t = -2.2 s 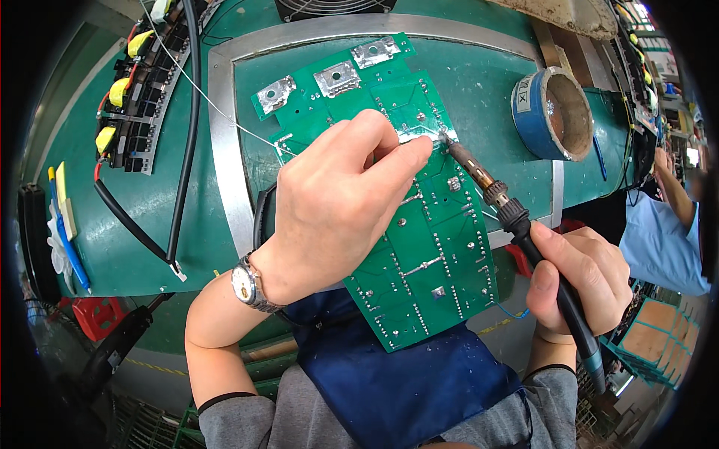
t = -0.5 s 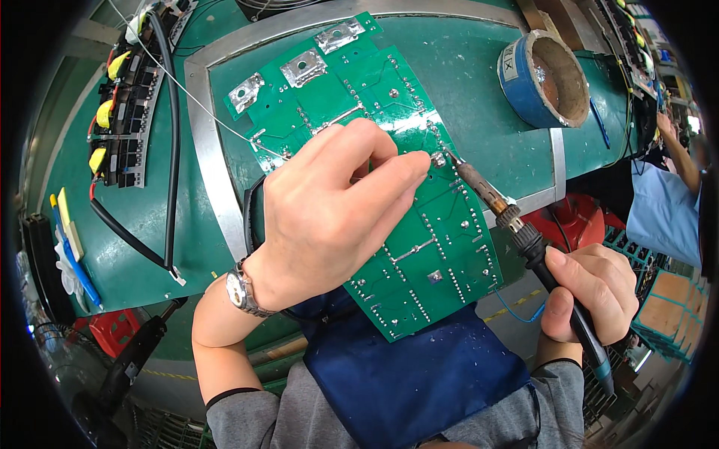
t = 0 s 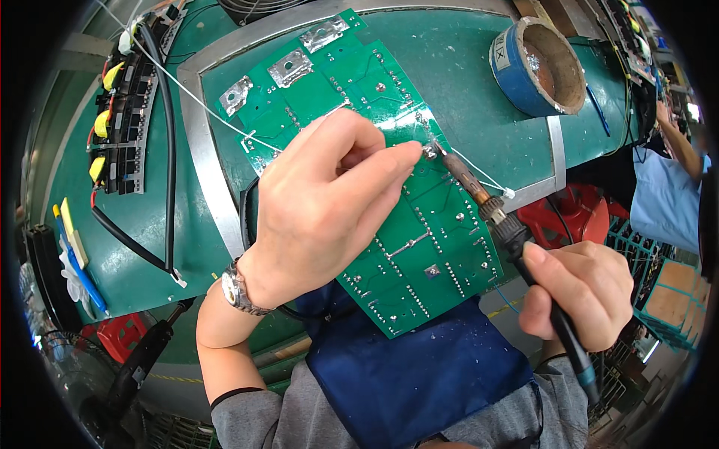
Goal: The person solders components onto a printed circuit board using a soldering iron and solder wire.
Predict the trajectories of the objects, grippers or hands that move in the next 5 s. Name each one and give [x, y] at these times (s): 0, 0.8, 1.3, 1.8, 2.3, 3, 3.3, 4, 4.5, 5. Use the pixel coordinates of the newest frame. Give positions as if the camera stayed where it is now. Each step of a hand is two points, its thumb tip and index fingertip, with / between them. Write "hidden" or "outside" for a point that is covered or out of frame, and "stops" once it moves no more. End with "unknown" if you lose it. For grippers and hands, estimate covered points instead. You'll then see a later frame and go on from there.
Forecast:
soldering iron with black handle: [516, 240] [516, 259] [524, 276] [522, 273] [527, 289] [536, 304] [530, 304] [523, 309] [524, 316] [522, 319]
silver solder wire: [234, 128] [252, 134] [256, 151] [255, 170] [268, 171] [278, 215] [286, 206] [286, 217] [302, 216] [306, 215]
left hand: [387, 171]/[413, 151] [396, 194]/[429, 178] [390, 214]/[433, 198] [388, 221]/[435, 205] [399, 232]/[440, 219] [415, 288]/[446, 281] [421, 247]/[448, 234] [417, 251]/[449, 238] [425, 258]/[457, 248] [424, 261]/[460, 250]
right hand: [524, 279]/[534, 251] [525, 297]/[533, 271] [532, 317]/[542, 290] [530, 313]/[541, 288] [532, 324]/[540, 300] [544, 338]/[552, 315] [536, 338]/[543, 315] [525, 347]/[534, 322] [528, 351]/[535, 329] [524, 353]/[532, 333]

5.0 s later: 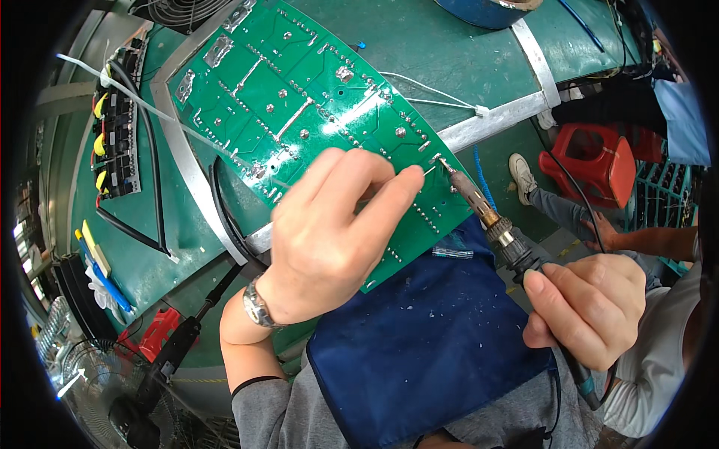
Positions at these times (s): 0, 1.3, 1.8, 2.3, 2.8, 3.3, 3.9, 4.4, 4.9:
soldering iron with black handle: [519, 257] [524, 274] [541, 290] [526, 291] [578, 251] [570, 50] [552, 155] [522, 133] [586, 65]
silver solder wire: [240, 163] [247, 192] [266, 193] [273, 185] [244, 197] [193, 205] [199, 205] [215, 207] [212, 210]
left hand: [387, 198]/[419, 176] [403, 210]/[426, 190] [416, 228]/[440, 212] [426, 226]/[456, 207] [393, 220]/[414, 199] [339, 220]/[343, 194] [340, 200]/[335, 177] [348, 198]/[345, 174] [337, 199]/[333, 177]
right hand: [527, 307]/[536, 277] [531, 317]/[537, 293] [542, 337]/[551, 307] [530, 334]/[538, 310] [591, 294]/[600, 269] [579, 49]/[574, 31] [617, 167]/[584, 134] [572, 117]/[538, 107] [639, 64]/[596, 44]

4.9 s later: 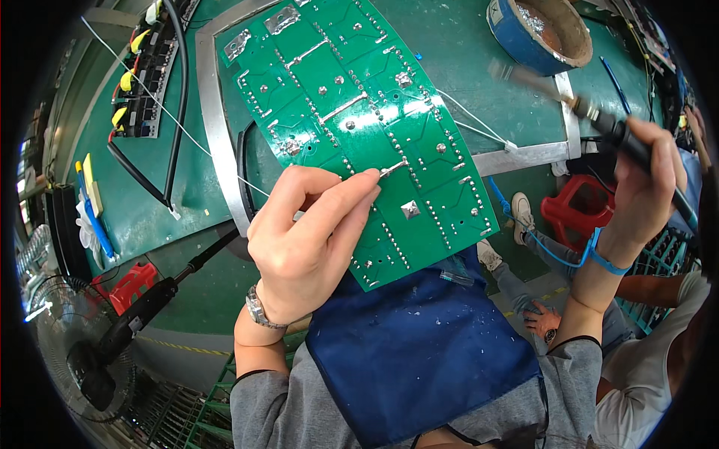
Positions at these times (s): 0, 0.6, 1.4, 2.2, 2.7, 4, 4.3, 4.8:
soldering iron with black handle: [613, 128] [615, 144] [571, 212] [595, 158] [544, 168] [531, 100] [511, 92] [594, 73]
silver solder wire: [236, 174] [255, 186] [259, 185] [235, 167] [245, 169] [208, 126] [215, 130] [203, 130]
left hand: [362, 195]/[367, 172] [386, 226]/[400, 206] [387, 225]/[403, 204] [371, 197]/[377, 170] [379, 195]/[391, 174] [338, 140]/[334, 113] [343, 139]/[340, 111] [323, 132]/[320, 104]
right hand: [660, 138]/[627, 111] [654, 159]/[636, 136] [631, 219]/[603, 190] [649, 171]/[622, 142] [597, 169]/[573, 151] [597, 104]/[568, 84] [568, 86]/[539, 71] [645, 83]/[612, 61]

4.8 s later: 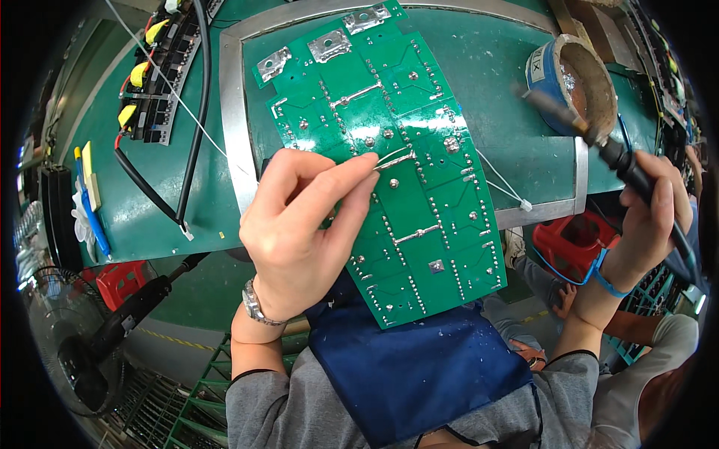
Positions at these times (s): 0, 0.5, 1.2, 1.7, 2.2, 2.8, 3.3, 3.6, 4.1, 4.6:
soldering iron with black handle: [617, 157] [634, 147] [503, 202] [627, 150] [634, 162] [591, 148] [563, 170] [504, 212] [463, 227] [457, 210]
silver solder wire: [230, 159] [219, 161] [219, 164] [211, 148] [192, 142] [187, 176] stops
left hand: [361, 181]/[366, 158] [346, 177]/[348, 158] [345, 185]/[344, 165] [319, 179]/[323, 148] [295, 149]/[290, 128] [267, 175]/[256, 164] outside outside outside [285, 230]/[269, 195]
right hand: [660, 178]/[635, 147] [661, 178]/[649, 153] [548, 216]/[536, 192] [650, 184]/[645, 157] [662, 191]/[654, 169] [649, 190]/[624, 144] [623, 204]/[599, 162] [557, 244]/[546, 202] [516, 260]/[510, 223] [513, 236]/[505, 202]

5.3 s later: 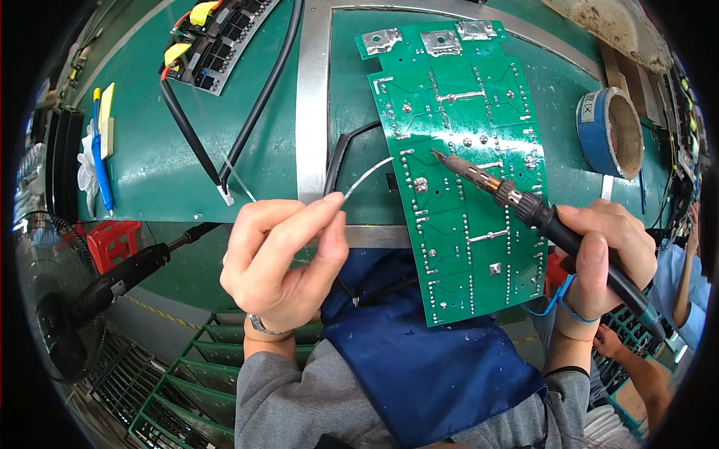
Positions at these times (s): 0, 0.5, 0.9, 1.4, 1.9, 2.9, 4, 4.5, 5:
soldering iron with black handle: [536, 211] [639, 205] [648, 202] [614, 217] [594, 254] [603, 231] [595, 265] [636, 213] [577, 293]
silver solder wire: [247, 193] [285, 191] [296, 201] [352, 190] [428, 234] [330, 129] [330, 129] [330, 129] [310, 213]
left hand: [335, 212]/[333, 193] [377, 228]/[385, 208] [382, 235]/[391, 220] [373, 237]/[388, 229] [402, 255]/[406, 242] [319, 328]/[314, 317] [320, 308]/[316, 296] [388, 186]/[394, 153] [395, 263]/[406, 247]
right hand: [584, 238]/[571, 212] [668, 243]/[656, 209] [668, 229]/[662, 208] [650, 270]/[633, 218] [636, 282]/[612, 250] [639, 259]/[624, 230] [633, 296]/[613, 263] [652, 238]/[650, 217] [620, 319]/[606, 290]

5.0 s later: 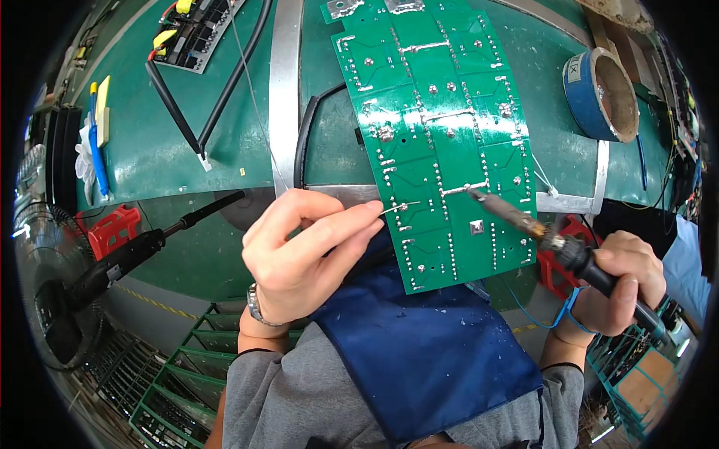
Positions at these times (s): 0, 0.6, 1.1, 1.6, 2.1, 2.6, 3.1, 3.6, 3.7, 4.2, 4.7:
soldering iron with black handle: [573, 256] [538, 244] [582, 248] [644, 182] [616, 244] [554, 298] [641, 200] [638, 183] [634, 183] [632, 194] [635, 188]
silver solder wire: [275, 168] [296, 180] [281, 173] [292, 185] [310, 220] [308, 217] [290, 205] [278, 184] [277, 182] [272, 171] [264, 132]
left hand: [367, 223]/[372, 200] [383, 232]/[391, 211] [365, 220]/[374, 202] [380, 235]/[383, 218] [394, 270]/[402, 257] [392, 271]/[396, 260] [370, 246]/[370, 233] [358, 228]/[358, 215] [357, 225]/[356, 213] [336, 214]/[336, 201] [314, 175]/[315, 159]
right hand: [625, 284]/[607, 253] [591, 255]/[570, 238] [638, 273]/[611, 242] [665, 207]/[660, 186] [654, 290]/[644, 248] [596, 324]/[582, 297] [658, 244]/[649, 216] [655, 216]/[649, 190] [654, 221]/[648, 193] [653, 234]/[645, 202] [660, 234]/[647, 200]

